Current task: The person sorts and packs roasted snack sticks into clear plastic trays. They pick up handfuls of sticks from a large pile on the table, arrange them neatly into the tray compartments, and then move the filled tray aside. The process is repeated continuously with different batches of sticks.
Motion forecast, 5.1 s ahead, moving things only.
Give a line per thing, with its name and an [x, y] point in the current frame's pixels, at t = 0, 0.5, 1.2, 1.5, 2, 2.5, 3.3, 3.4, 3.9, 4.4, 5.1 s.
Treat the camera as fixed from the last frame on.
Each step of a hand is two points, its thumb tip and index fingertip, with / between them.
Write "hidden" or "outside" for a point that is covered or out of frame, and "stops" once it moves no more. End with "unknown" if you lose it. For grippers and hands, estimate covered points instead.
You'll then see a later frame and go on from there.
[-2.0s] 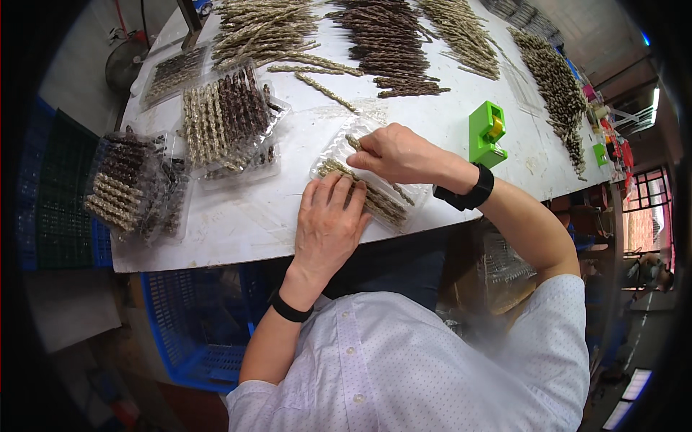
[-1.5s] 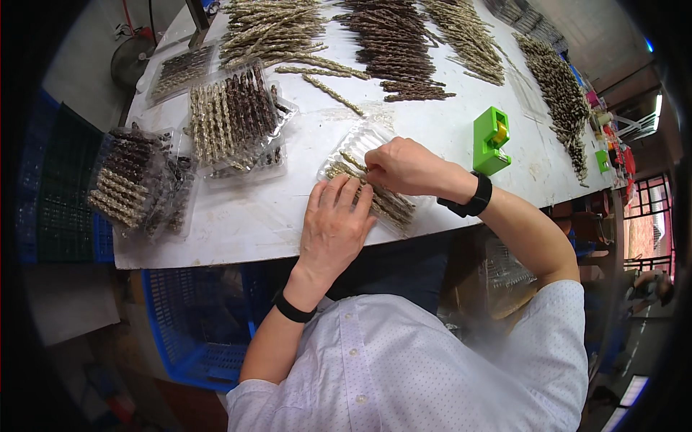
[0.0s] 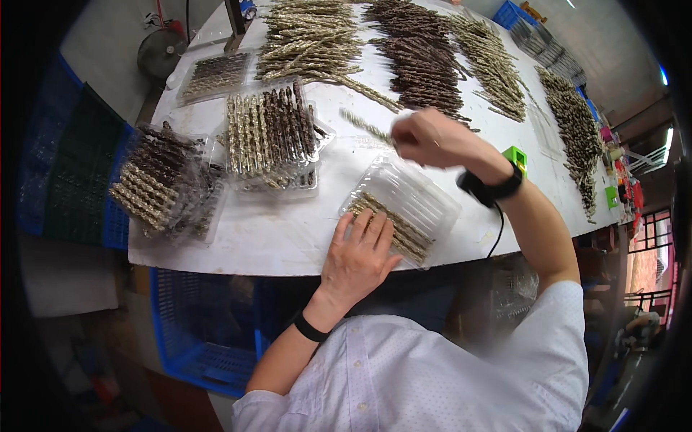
bunch of dark brown twisted sticks: [447, 126] [447, 126] [447, 126] [440, 124] [431, 121] [462, 116] [494, 139] [490, 137] [490, 140] [478, 140] [475, 142]
pale twisted stick: [373, 130] [400, 206] [404, 184] [341, 95] stops
right hand: [404, 150]/[405, 149] [421, 218]/[421, 215] [420, 202]/[415, 191] [397, 87]/[396, 80] [445, 127]/[439, 118] [453, 119]/[448, 111] [472, 130]/[474, 129] [470, 127]/[472, 125] [470, 134]/[466, 130] [461, 133]/[459, 135] [457, 138]/[456, 138]

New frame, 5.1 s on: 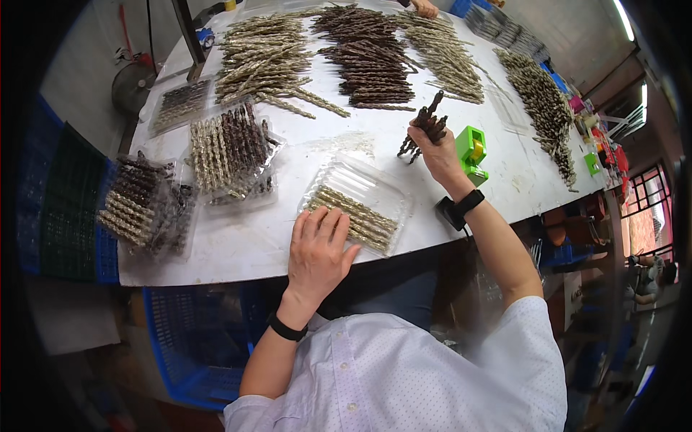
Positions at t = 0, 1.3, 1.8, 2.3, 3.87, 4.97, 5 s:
bunch of dark brown twisted sticks: [425, 129] [417, 135] [373, 164] [358, 189] [381, 195] [372, 171] [373, 166]
left hand: [353, 247]/[345, 217] [364, 221]/[357, 215] [381, 259]/[371, 223] stops
right hand: [408, 129]/[409, 129] [388, 142]/[392, 134] [373, 180]/[380, 172] [359, 196]/[364, 185] [389, 200]/[388, 191] [360, 180]/[366, 168] [359, 179]/[366, 166]

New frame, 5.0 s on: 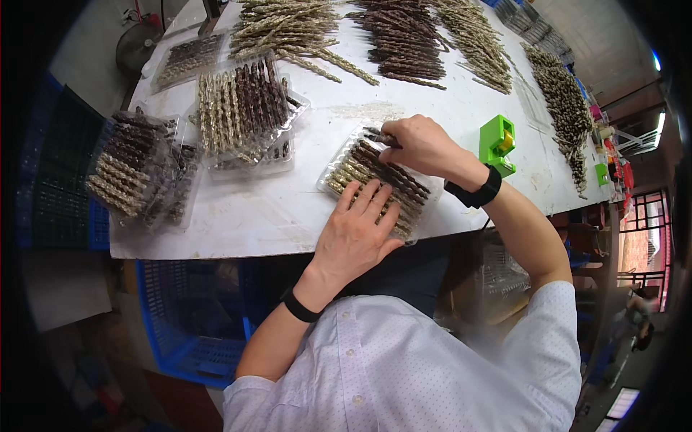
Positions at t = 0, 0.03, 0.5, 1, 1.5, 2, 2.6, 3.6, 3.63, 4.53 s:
bunch of dark brown twisted sticks: [398, 146] [400, 142] [414, 128] [414, 136] [410, 149] [412, 134] [411, 132] [399, 147] [399, 148] [439, 105]
right hand: [384, 155]/[391, 142] [383, 153]/[391, 140] [387, 140]/[401, 138] [393, 144]/[404, 136] [392, 154]/[406, 146] [394, 134]/[406, 133] [393, 132]/[407, 132] [394, 147]/[383, 132] [393, 146]/[384, 131] [421, 107]/[413, 100]

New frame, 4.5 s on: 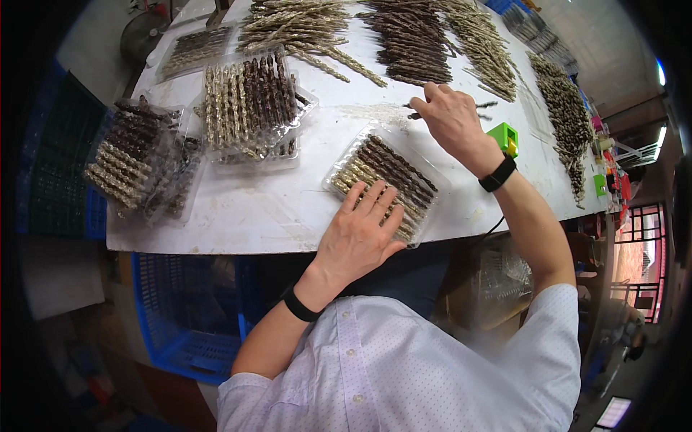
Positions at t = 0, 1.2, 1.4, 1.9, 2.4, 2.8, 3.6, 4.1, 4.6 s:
bunch of dark brown twisted sticks: [446, 111] [421, 132] [418, 131] [407, 144] [409, 140] [417, 133] [402, 166] [275, 88] [275, 88]
right hand: [428, 112]/[419, 104] [412, 132]/[416, 127] [408, 132]/[413, 126] [398, 140]/[400, 131] [396, 133]/[400, 133] [398, 128]/[407, 135] [405, 154]/[400, 150] [421, 157]/[420, 150] [415, 158]/[409, 151]

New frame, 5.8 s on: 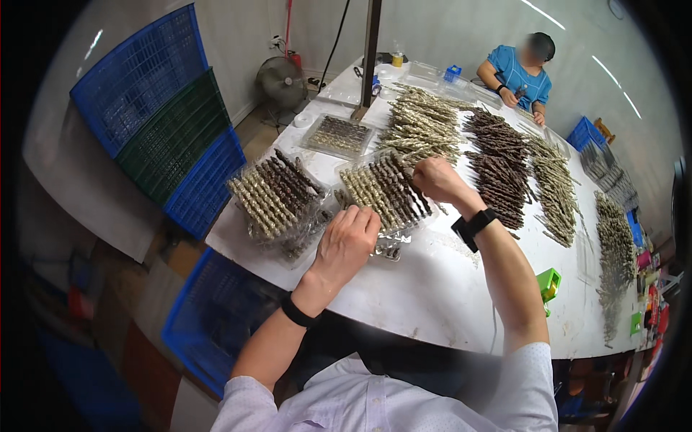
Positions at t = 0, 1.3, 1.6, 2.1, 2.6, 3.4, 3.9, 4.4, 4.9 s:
clear ribbed plastic tray: [586, 257] [586, 257] [586, 257] [582, 264] [480, 278] [433, 291] stops
left hand: [364, 231]/[372, 217] [379, 306]/[384, 296] [375, 305]/[381, 295] [377, 307]/[382, 299] [422, 333]/[430, 330] [422, 329]/[421, 318] stops
right hand: [417, 174]/[421, 181] [485, 312]/[491, 299] [564, 298]/[566, 291] [573, 278]/[571, 277] [501, 313]/[503, 312] [446, 139]/[443, 140] [433, 127]/[438, 128] [424, 147]/[420, 141] [421, 151]/[423, 146]

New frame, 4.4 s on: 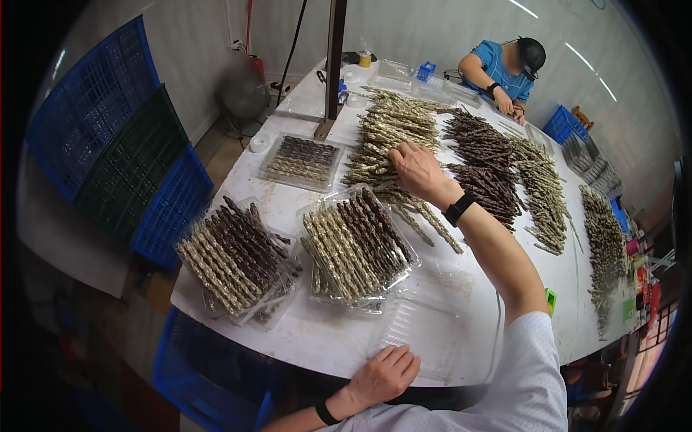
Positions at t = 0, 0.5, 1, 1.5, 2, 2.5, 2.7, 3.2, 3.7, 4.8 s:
clear ribbed plastic tray: [422, 336] [422, 336] [422, 336] [422, 336] [424, 334] [429, 339] [436, 334] [441, 327] [438, 328] [442, 318]
bunch of pale twisted sticks: [395, 170] [396, 170] [410, 164] [492, 203] [502, 282] [505, 287] [511, 304] [478, 323] [461, 336] [483, 321]
left hand: [414, 368]/[413, 359] [413, 367]/[412, 360] [415, 365]/[412, 357] [409, 363]/[409, 354] [404, 362]/[410, 354] [407, 372]/[410, 360] [408, 361]/[411, 351] [418, 366]/[426, 354] [424, 366]/[429, 356] [424, 360]/[431, 347]
right hand: [401, 166]/[396, 159] [397, 169]/[399, 163] [404, 166]/[411, 156] [480, 194]/[480, 186] [490, 281]/[494, 272] [496, 280]/[495, 276] [502, 295]/[499, 289] [462, 322]/[461, 316] [448, 334]/[452, 337] [464, 329]/[469, 327]

